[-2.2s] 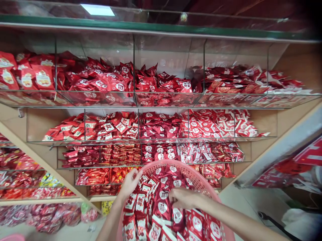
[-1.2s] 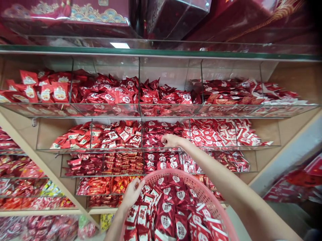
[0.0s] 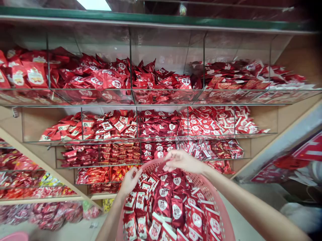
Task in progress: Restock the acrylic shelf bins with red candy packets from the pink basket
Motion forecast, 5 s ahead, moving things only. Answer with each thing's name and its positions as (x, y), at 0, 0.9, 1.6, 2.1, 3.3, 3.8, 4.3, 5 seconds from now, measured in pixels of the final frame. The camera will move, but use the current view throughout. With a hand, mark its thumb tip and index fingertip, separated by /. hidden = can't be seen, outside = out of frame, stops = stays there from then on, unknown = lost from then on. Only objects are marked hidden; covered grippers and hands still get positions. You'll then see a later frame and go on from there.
pink plastic basket of candy: (172, 208) (172, 208) (171, 202) (172, 197) (173, 198) (172, 201) (172, 202) (171, 206)
red candy packet: (162, 166) (164, 195) hidden hidden hidden hidden hidden hidden
red candy packet with white label: hidden hidden hidden (157, 125) (157, 124) (148, 174) (143, 174) (164, 186)
left hand: (141, 170)/(137, 177) (141, 170)/(137, 176) (141, 171)/(137, 176) (140, 171)/(137, 176) (140, 170)/(137, 177) (138, 168)/(141, 173) (139, 168)/(141, 171) (136, 167)/(139, 175)
right hand: (167, 164)/(166, 161) (170, 194)/(168, 204) (164, 160)/(157, 165) (162, 132)/(156, 124) (157, 124)/(155, 123) (148, 175)/(149, 171) (143, 168)/(150, 173) (165, 183)/(169, 187)

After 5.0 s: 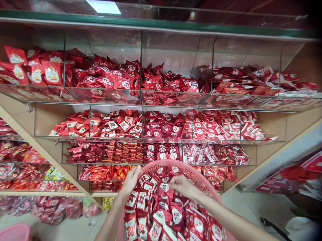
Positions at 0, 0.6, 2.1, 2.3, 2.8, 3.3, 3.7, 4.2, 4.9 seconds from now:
dark red candy packet with white label: hidden (167, 181) (170, 161) (175, 173) (177, 184) hidden hidden hidden hidden
right hand: (167, 184)/(171, 189) (168, 178)/(173, 185) (170, 158)/(167, 157) (175, 172)/(172, 166) (181, 191)/(177, 184) (173, 188)/(170, 186) (163, 201)/(160, 194) (168, 195)/(164, 193) (163, 206)/(167, 202)

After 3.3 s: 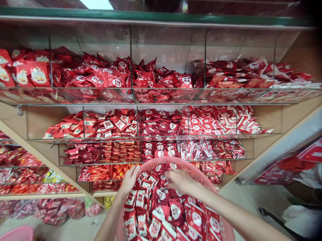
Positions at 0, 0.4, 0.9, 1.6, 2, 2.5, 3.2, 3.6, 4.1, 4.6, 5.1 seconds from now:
pink plastic basket of candy: (172, 208) (172, 207) (172, 207) (173, 206) (172, 203) (173, 202) (173, 201) (172, 206) (172, 205) (172, 201) (171, 200)
red candy packet with white label: hidden hidden (163, 194) (163, 196) (150, 171) (142, 169) (139, 167) (150, 168) (161, 194) stops
dark red candy packet with heart label: hidden hidden hidden hidden hidden hidden hidden hidden hidden (171, 150) (172, 129)
left hand: (139, 167)/(141, 173) (139, 167)/(141, 173) (139, 168)/(142, 171) (140, 169)/(141, 175) (137, 166)/(142, 170) (138, 167)/(141, 168) (134, 165)/(137, 167) (134, 165)/(139, 168) stops
right hand: (171, 185)/(168, 183) (162, 198)/(159, 192) (166, 192)/(162, 190) (162, 203)/(165, 199) (146, 168)/(150, 171) (137, 177)/(140, 169) (139, 174)/(140, 171) (153, 169)/(155, 172) (165, 193)/(166, 196) (170, 144)/(169, 147) (169, 131)/(171, 128)

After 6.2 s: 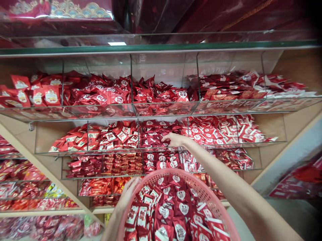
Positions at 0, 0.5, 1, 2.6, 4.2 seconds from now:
dark red candy packet with heart label: (164, 139) (163, 140) (164, 135) (162, 181) (161, 136)
right hand: (170, 148)/(162, 142) (163, 146)/(163, 146) (165, 132)/(166, 136) (161, 183)/(165, 185) (162, 140)/(161, 138)

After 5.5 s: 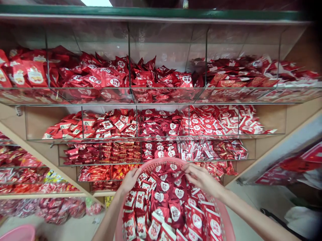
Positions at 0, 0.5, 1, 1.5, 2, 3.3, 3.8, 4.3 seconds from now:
pink plastic basket of candy: (173, 208) (172, 208) (172, 206) (172, 201) (172, 197) (172, 197) (171, 195) hidden
dark red candy packet with heart label: hidden hidden (186, 183) (173, 128) (161, 130) hidden hidden hidden
red candy packet: hidden hidden hidden hidden hidden hidden (154, 131) (163, 132)

